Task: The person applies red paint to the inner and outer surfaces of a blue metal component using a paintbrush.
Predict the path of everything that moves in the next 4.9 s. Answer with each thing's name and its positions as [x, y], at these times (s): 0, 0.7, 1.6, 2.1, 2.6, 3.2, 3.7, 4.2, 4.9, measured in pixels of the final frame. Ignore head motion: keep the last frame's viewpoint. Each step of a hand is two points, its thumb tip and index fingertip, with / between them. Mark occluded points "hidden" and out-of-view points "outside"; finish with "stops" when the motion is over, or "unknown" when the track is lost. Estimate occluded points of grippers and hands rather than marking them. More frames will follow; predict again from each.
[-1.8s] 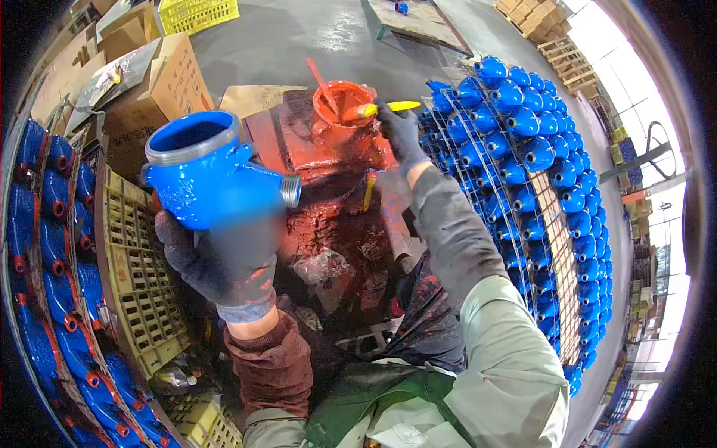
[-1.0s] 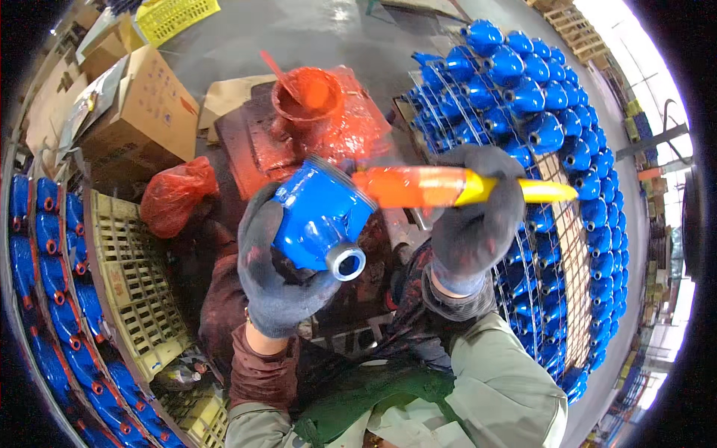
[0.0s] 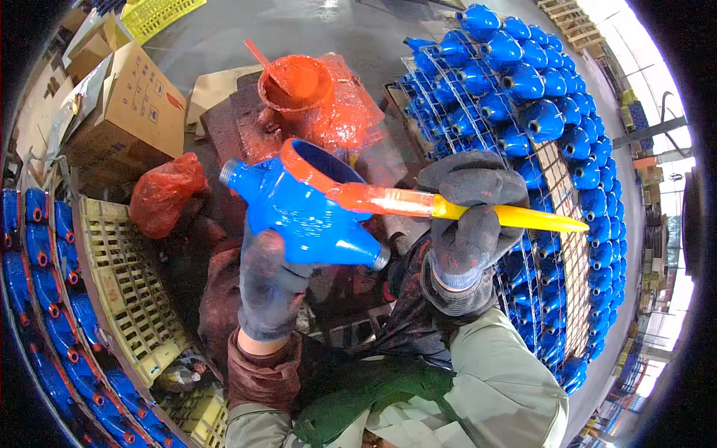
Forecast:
yellow-handled paintbrush: [448, 208] [414, 142] [425, 121] [414, 147] [353, 139] [400, 128] [422, 135] [332, 144] [465, 278]
blue metal valve body: [305, 208] [333, 237] [363, 239] [332, 208] [306, 227] [333, 195] [348, 215] [351, 232] [377, 326]
left hand: [232, 245]/[281, 204] [252, 215]/[358, 213] [309, 215]/[334, 190] [348, 223]/[303, 166] [291, 200]/[359, 188] [349, 204]/[310, 170] [344, 207]/[324, 174] [339, 179]/[404, 190] [358, 283]/[326, 223]
right hand: [478, 229]/[458, 184] [435, 134]/[411, 122] [448, 121]/[416, 101] [393, 139]/[396, 130] [383, 128]/[352, 131] [405, 118]/[394, 110] [412, 121]/[410, 121] [404, 118]/[372, 131] [496, 281]/[461, 263]

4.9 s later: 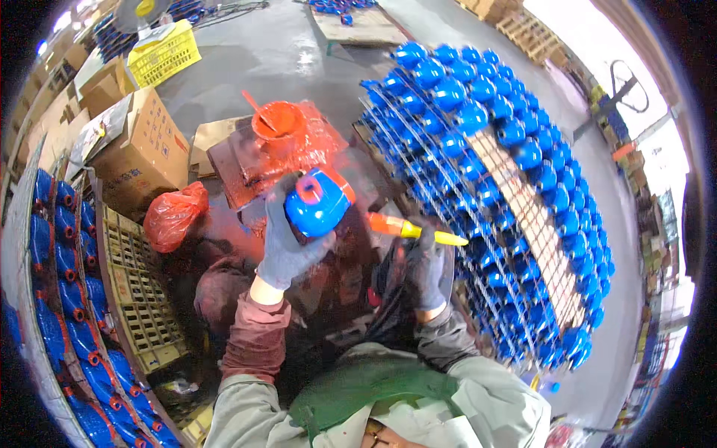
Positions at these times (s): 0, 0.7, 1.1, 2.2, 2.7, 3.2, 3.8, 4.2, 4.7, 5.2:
yellow-handled paintbrush: [412, 231] [430, 260] [359, 232] [359, 227] [336, 240] [347, 236] [538, 169] [544, 173] [525, 174] [520, 176]
blue metal valve body: [318, 203] [297, 337] hidden hidden hidden hidden hidden hidden hidden hidden
left hand: [321, 224]/[298, 185] [325, 361]/[249, 320] unknown
right hand: [435, 225]/[408, 223] [437, 251]/[422, 252] [362, 224]/[352, 229] [359, 221]/[351, 223] [335, 234]/[329, 236] [344, 242]/[335, 225] [531, 182]/[534, 163] [528, 181]/[540, 167] [514, 189]/[520, 171] [512, 186]/[515, 170]

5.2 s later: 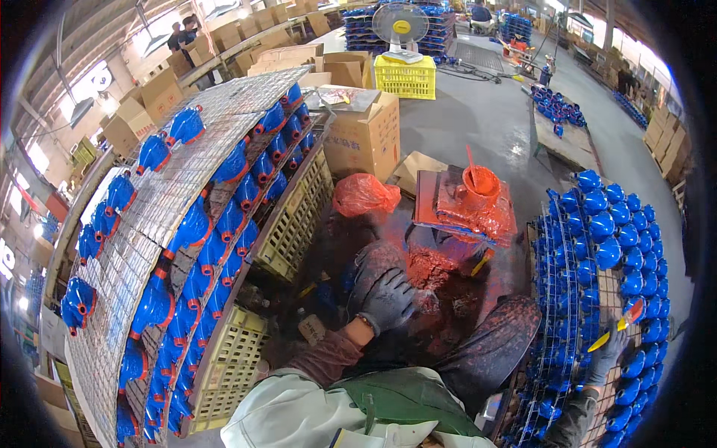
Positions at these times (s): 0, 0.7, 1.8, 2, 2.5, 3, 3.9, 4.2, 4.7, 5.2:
yellow-handled paintbrush: [618, 326] [582, 256] [511, 193] [516, 203] [531, 199] [527, 210] [526, 212] [523, 208] stops
blue metal valve body: hidden [489, 219] [401, 160] [412, 164] [468, 205] [475, 216] [467, 221] [461, 207] [471, 246] [480, 242]
left hand: [415, 306]/[415, 291] [447, 193]/[492, 187] [373, 163]/[402, 151] [381, 167]/[415, 156] [473, 235]/[450, 180] [471, 243]/[471, 199] [442, 195]/[465, 212] [434, 188]/[482, 208] [458, 219]/[493, 250] [468, 219]/[497, 246]
right hand: [608, 333]/[617, 318] [576, 282]/[587, 238] [513, 190]/[512, 195] [522, 201]/[519, 205] [526, 200]/[529, 195] [534, 215]/[533, 210] [535, 211]/[532, 210] [535, 207]/[525, 203] [528, 212]/[521, 200] [532, 207]/[519, 200]

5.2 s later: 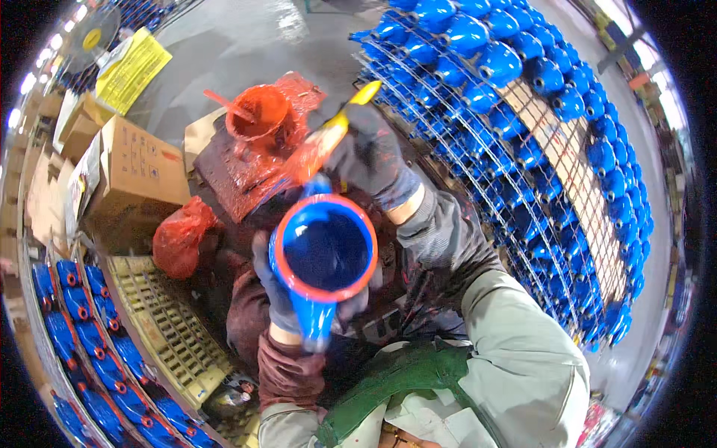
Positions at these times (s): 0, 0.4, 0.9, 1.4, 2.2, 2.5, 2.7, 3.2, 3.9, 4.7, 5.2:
yellow-handled paintbrush: [336, 127] [335, 131] [341, 126] [343, 110] [344, 136] [338, 121] [361, 123] [406, 128] [491, 323] [404, 238] [397, 251]
blue metal valve body: [322, 260] [289, 210] [288, 219] [272, 216] [312, 209] [299, 225] [311, 234] [300, 199] [369, 366] outside hidden
left hand: [274, 243]/[351, 235] [324, 222]/[262, 188] [270, 213]/[278, 188] [215, 235]/[291, 186] [330, 218]/[289, 185] [258, 224]/[294, 183] [267, 231]/[306, 199] [234, 209]/[295, 161] [371, 346]/[362, 367] outside/[222, 447] unknown
right hand: [354, 103]/[324, 109] [330, 117]/[327, 115] [345, 110]/[335, 111] [365, 94]/[338, 103] [324, 130]/[331, 123] [332, 121]/[330, 111] [354, 114]/[309, 138] [389, 112]/[352, 129] [512, 321]/[485, 294] [409, 234]/[391, 228] [401, 244]/[382, 241]

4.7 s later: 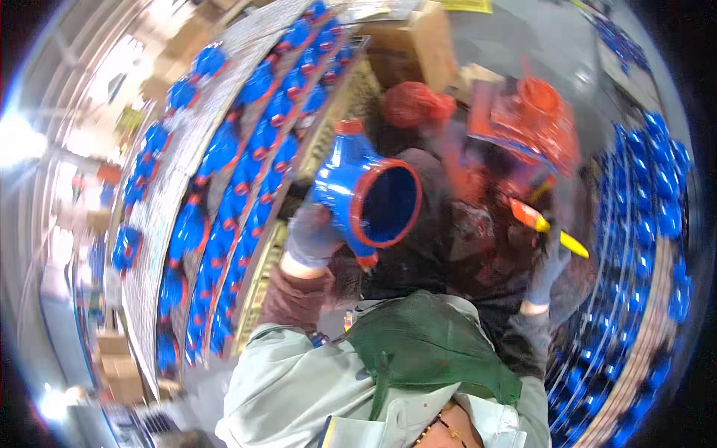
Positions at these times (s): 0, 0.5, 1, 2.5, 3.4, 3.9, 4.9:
yellow-handled paintbrush: [548, 227] [538, 230] [547, 235] [676, 296] [647, 246] [585, 156] [577, 128]
blue metal valve body: [365, 196] [127, 251] [129, 257] [129, 257] [129, 257] hidden hidden
blue metal valve body: hidden hidden hidden [683, 271] [560, 199] [480, 112] [453, 74]
left hand: [321, 213]/[353, 154] [136, 242]/[105, 229] [337, 162]/[334, 130] [473, 265]/[470, 256] [577, 214]/[580, 200] [446, 77]/[476, 79] [413, 75]/[450, 63]
right hand: [554, 226]/[547, 216] [546, 226]/[536, 217] [544, 240]/[549, 219] [664, 303]/[677, 287] [609, 243]/[632, 231] [584, 163]/[587, 151] [583, 125]/[580, 129]

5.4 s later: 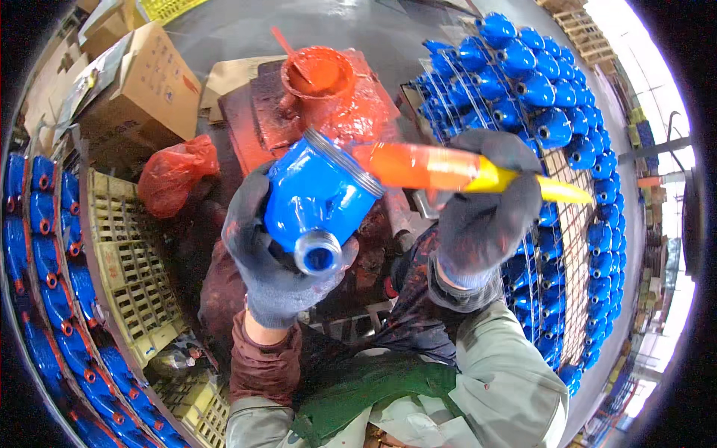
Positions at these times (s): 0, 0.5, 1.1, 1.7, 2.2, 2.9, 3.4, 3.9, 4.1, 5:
yellow-handled paintbrush: [479, 175] [463, 190] [453, 185] [427, 137] [418, 142] [409, 129] [411, 124] [403, 112] [424, 111] [390, 125]
blue metal valve body: [320, 199] [329, 197] [302, 196] [305, 220] [351, 282] [325, 187] [327, 201] [325, 181] [341, 202] [339, 217]
left hand: [353, 244]/[270, 182] [357, 242]/[289, 190] [220, 222]/[285, 184] [246, 208]/[342, 193] [331, 232]/[396, 250] [351, 209]/[295, 154] [301, 191]/[314, 166] [261, 174]/[331, 154] [318, 174]/[327, 158] [281, 180]/[340, 169]
right hand: [536, 172]/[470, 141] [497, 231]/[482, 174] [494, 202]/[463, 165] [454, 127]/[425, 120] [444, 130]/[420, 116] [407, 123]/[399, 112] [420, 112]/[397, 113] [419, 104]/[390, 107] [429, 104]/[411, 99] [421, 120]/[396, 117]

